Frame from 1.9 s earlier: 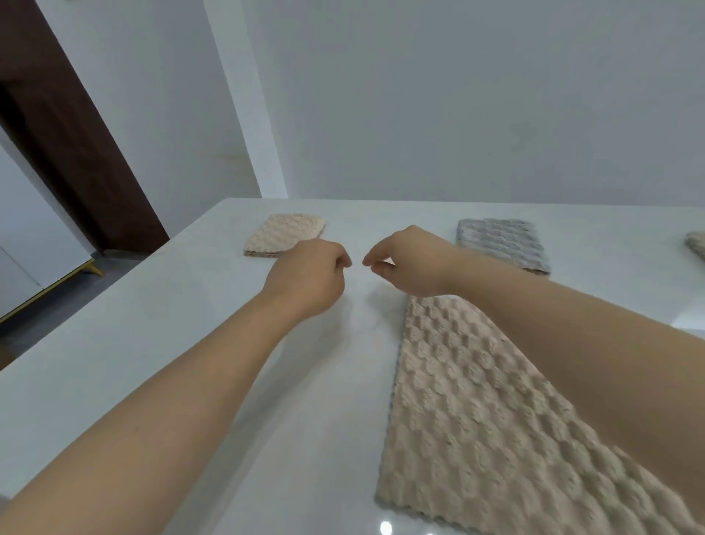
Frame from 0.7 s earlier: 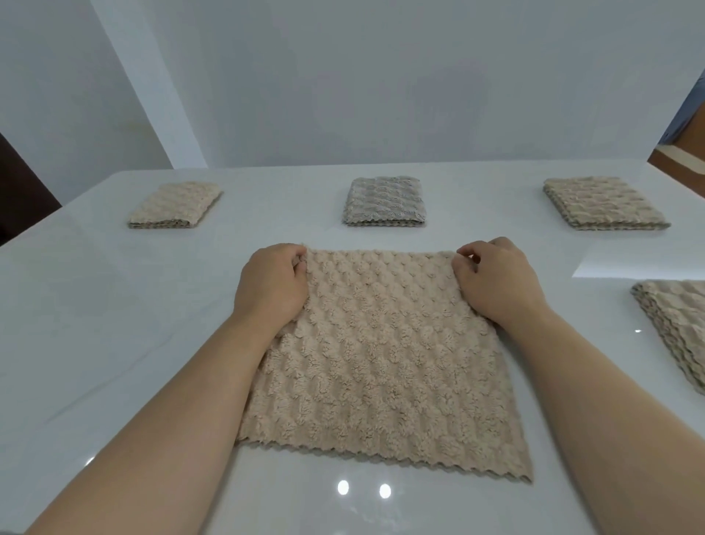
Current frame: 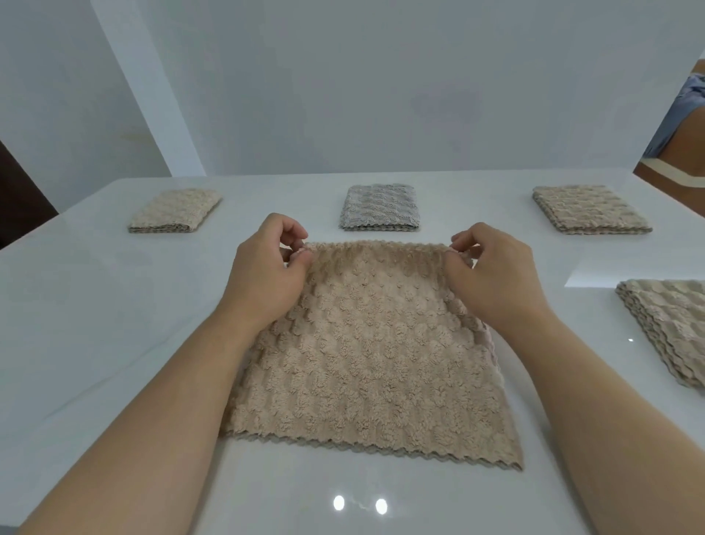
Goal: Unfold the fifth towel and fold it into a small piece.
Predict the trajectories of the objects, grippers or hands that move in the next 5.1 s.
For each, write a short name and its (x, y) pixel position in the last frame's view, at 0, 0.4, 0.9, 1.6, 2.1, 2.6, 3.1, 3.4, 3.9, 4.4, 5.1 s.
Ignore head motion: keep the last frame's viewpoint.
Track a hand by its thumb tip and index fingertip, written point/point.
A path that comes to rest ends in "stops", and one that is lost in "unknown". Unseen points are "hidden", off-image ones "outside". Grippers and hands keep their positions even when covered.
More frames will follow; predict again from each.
beige textured towel: (374, 344) (377, 357) (376, 364) (382, 367) (379, 355) (391, 319) (387, 285) (383, 295) (387, 283) stops
left hand: (308, 250)/(304, 238) (340, 278)/(337, 251) (368, 343)/(356, 279) (377, 354)/(341, 322) (362, 299)/(352, 287) (345, 307)/(361, 242) (315, 286)/(333, 246) (308, 284)/(318, 242) (297, 259)/(299, 231) (291, 250)/(301, 210) (287, 273)/(294, 263)
right hand: (456, 251)/(455, 253) (458, 254)/(438, 240) (416, 305)/(394, 273) (407, 317)/(413, 305) (389, 333)/(390, 295) (404, 312)/(407, 263) (456, 277)/(431, 236) (449, 287)/(434, 249) (461, 260)/(467, 233) (474, 259)/(473, 228) (462, 249)/(472, 240)

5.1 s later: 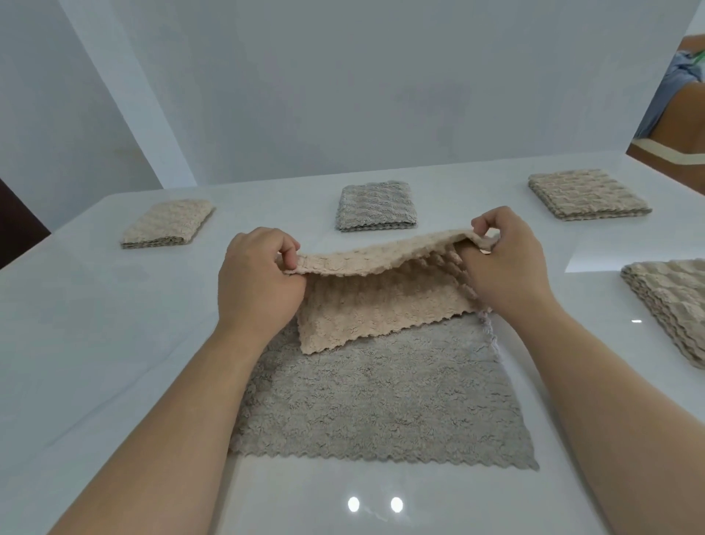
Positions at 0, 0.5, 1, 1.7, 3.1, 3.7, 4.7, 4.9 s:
left hand: (285, 281)/(291, 270) (301, 249)/(300, 239) (323, 250)/(322, 275) (323, 298)/(328, 277) (328, 319)/(327, 299) (320, 336)/(330, 309) (373, 290)/(333, 261) (351, 284)/(315, 268)
right hand: (462, 244)/(472, 234) (481, 218)/(463, 212) (482, 221)/(470, 250) (505, 278)/(487, 271) (505, 290)/(499, 286) (503, 290)/(497, 283) (411, 263)/(422, 241) (429, 256)/(445, 238)

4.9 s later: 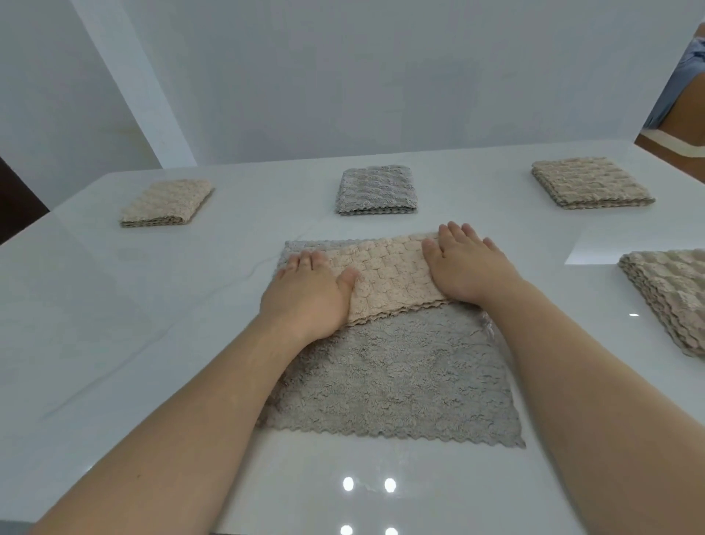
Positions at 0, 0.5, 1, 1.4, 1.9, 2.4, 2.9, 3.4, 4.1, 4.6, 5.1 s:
beige textured towel: (391, 278) (389, 281) (390, 278) (398, 238) (392, 200) (376, 219) (375, 218) (382, 220) (370, 205) (359, 190) (361, 191)
left hand: (348, 266)/(314, 250) (305, 255)/(310, 254) (324, 248)/(311, 242) (294, 202)/(303, 198) (332, 157)/(361, 163) (421, 199)/(396, 180) (372, 169)/(370, 172) (374, 183)/(371, 179) (338, 155)/(337, 147) (309, 106)/(307, 112) (324, 137)/(332, 160)
right hand: (428, 241)/(444, 223) (457, 242)/(454, 249) (440, 242)/(440, 239) (445, 205)/(474, 188) (431, 157)/(413, 169) (411, 180)/(393, 192) (411, 147)/(421, 186) (433, 169)/(437, 187) (397, 157)/(431, 170) (380, 143)/(397, 157) (371, 139)/(401, 109)

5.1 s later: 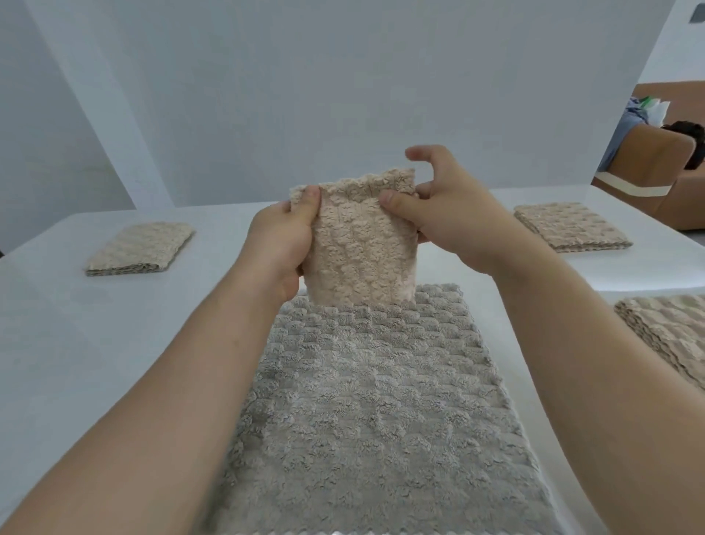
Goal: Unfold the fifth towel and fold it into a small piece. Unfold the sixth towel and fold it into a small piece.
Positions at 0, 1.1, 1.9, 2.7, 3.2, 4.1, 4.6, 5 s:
beige textured towel: (359, 240) (296, 283) (7, 398) outside (2, 408) (1, 400) stops
gray textured towel: (377, 393) (377, 393) (377, 393) (377, 393) (377, 393) (377, 393) (385, 386) (397, 380)
left hand: (319, 186)/(327, 208) (258, 223)/(257, 257) outside outside outside/(13, 346) (307, 305)/(319, 291) (312, 294)/(312, 282) (325, 290)/(312, 287)
right hand: (373, 190)/(399, 160) (329, 242)/(333, 255) (80, 363)/(108, 337) outside/(26, 342) outside/(49, 347) (407, 283)/(408, 298) (429, 290)/(433, 289) (448, 267)/(459, 269)

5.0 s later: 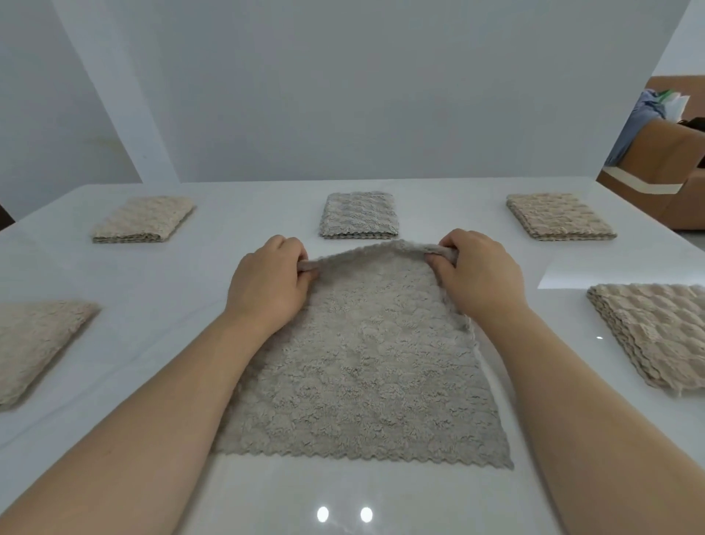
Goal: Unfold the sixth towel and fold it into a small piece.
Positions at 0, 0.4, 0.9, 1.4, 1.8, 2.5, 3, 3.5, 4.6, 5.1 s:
gray textured towel: (372, 347) (376, 335) (367, 311) (373, 322) (370, 327) (369, 330) (366, 332) (383, 334) stops
left hand: (314, 265)/(302, 262) (306, 251)/(297, 256) (305, 263)/(300, 254) (291, 316)/(300, 307) (288, 350)/(292, 338) (296, 367)/(286, 349) (307, 359)/(289, 350) (339, 279)/(339, 262) (336, 294)/(313, 259) (401, 307)/(362, 274)
right hand: (430, 249)/(442, 251) (446, 244)/(448, 244) (443, 257)/(443, 253) (457, 319)/(461, 307) (464, 351)/(470, 338) (466, 357)/(472, 347) (447, 340)/(470, 357) (412, 286)/(409, 280) (449, 285)/(471, 276) (448, 292)/(480, 300)

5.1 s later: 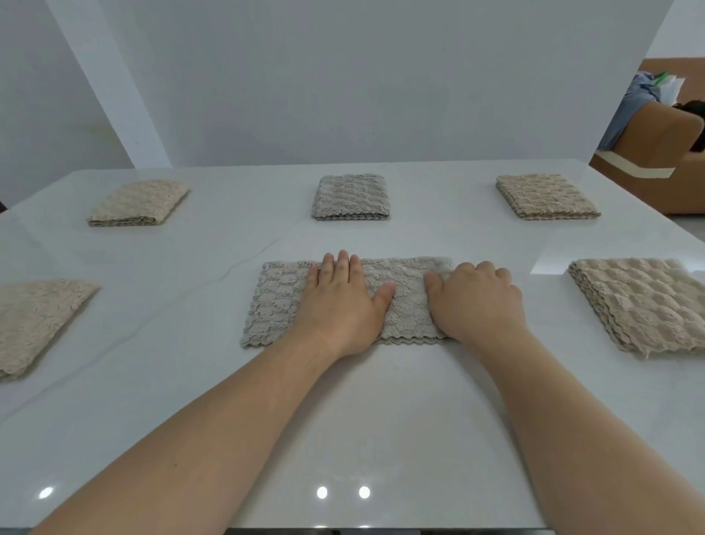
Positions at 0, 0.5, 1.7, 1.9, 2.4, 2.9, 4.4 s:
gray textured towel: (369, 300) (384, 298) (417, 306) (378, 305) (362, 306) (363, 302) (354, 319)
left hand: (389, 282)/(352, 252) (420, 311)/(369, 254) (352, 227)/(363, 257) (340, 218)/(369, 268) (368, 266)/(367, 271) (339, 251)/(355, 262) (323, 276)/(324, 271)
right hand: (434, 268)/(466, 276) (436, 241)/(452, 247) (407, 265)/(424, 214) (371, 295)/(368, 225) (401, 257)/(395, 227) (387, 251)/(385, 246) (384, 278)/(382, 266)

